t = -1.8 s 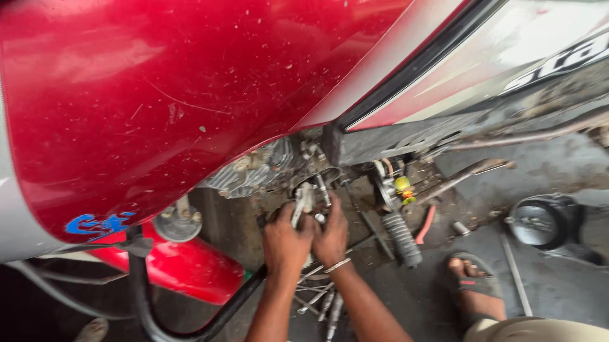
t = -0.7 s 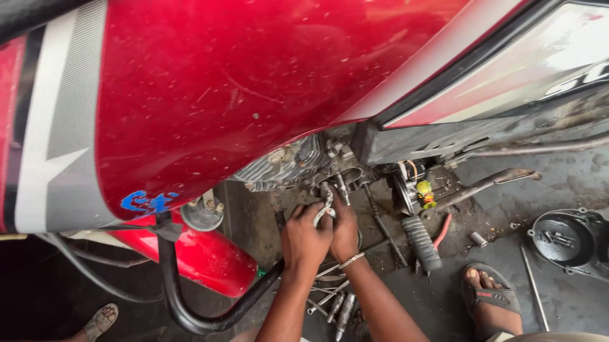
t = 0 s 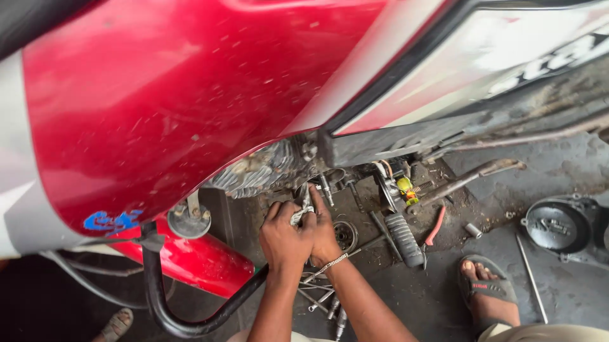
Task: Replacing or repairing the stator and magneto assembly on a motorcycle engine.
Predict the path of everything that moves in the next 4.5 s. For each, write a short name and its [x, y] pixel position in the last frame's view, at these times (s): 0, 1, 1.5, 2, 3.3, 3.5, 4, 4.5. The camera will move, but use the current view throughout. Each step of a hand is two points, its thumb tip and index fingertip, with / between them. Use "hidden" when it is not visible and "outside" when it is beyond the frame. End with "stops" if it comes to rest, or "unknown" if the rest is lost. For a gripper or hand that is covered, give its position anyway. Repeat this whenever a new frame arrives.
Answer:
grey-white cloth rag: [304, 204] [332, 189] [310, 204] [373, 247] [413, 223] [413, 221] [412, 222] [410, 217]
left hand: [309, 213]/[298, 209] [338, 210]/[335, 195] [309, 210]/[304, 201] [327, 156]/[327, 152] [324, 147]/[330, 147] [325, 147]/[330, 148] [327, 148]/[330, 148] [325, 152]/[326, 149]
right hand: [303, 212]/[309, 185] [329, 201]/[319, 195] [310, 207]/[303, 195] [354, 198]/[338, 200] [394, 192]/[391, 173] [413, 194]/[410, 175] [398, 191]/[396, 173] [400, 187]/[398, 171]

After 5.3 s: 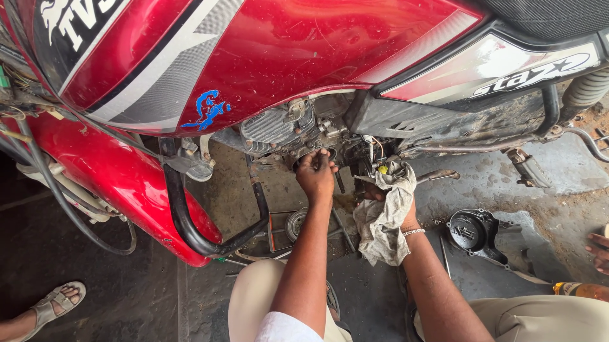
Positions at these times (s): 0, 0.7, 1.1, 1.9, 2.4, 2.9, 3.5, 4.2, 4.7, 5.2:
grey-white cloth rag: [385, 216] [385, 216] [385, 216] [379, 213] [315, 213] [313, 230] [311, 181] [333, 223] [347, 225] [358, 220]
round stator plate with yellow coils: [382, 170] [382, 170] [382, 170] [382, 170] [382, 170] [382, 170] [382, 170] [378, 170] [384, 168] [401, 182]
left hand: [324, 150]/[326, 151] [323, 150]/[326, 152] [323, 150]/[326, 151] [324, 167]/[324, 175] [305, 204]/[303, 202] [308, 220]/[292, 199] [313, 196]/[304, 197] [334, 159]/[315, 155] [350, 159]/[341, 175] [357, 175]/[346, 195]
right hand: [385, 185]/[378, 176] [392, 181]/[377, 178] [393, 181]/[376, 178] [380, 182]/[370, 175] [328, 203]/[325, 197] [323, 186]/[320, 184] [305, 195]/[313, 172] [364, 177]/[365, 167] [377, 185]/[411, 172] [406, 187]/[426, 179]

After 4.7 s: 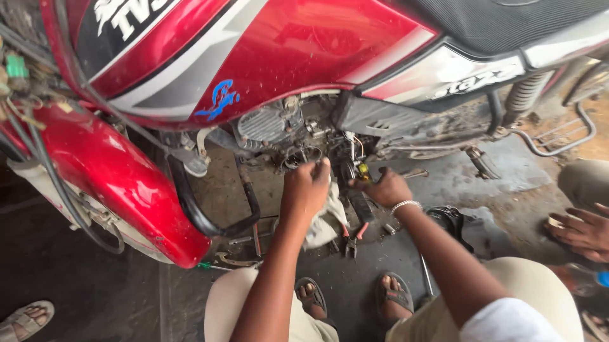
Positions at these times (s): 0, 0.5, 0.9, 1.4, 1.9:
grey-white cloth rag: [325, 217] [335, 214] [351, 226] [347, 259] [339, 246]
round stator plate with yellow coils: [358, 173] [373, 186] [373, 210] [347, 208] [338, 205]
left hand: [327, 158]/[319, 174] [334, 174]/[324, 192] [347, 183]/[347, 188] [328, 219]/[351, 208] [318, 204]/[344, 204]
right hand: [352, 187]/[381, 176] [377, 188]/[394, 182] [385, 201]/[372, 195] [355, 195]/[363, 213] [379, 189]/[371, 183]

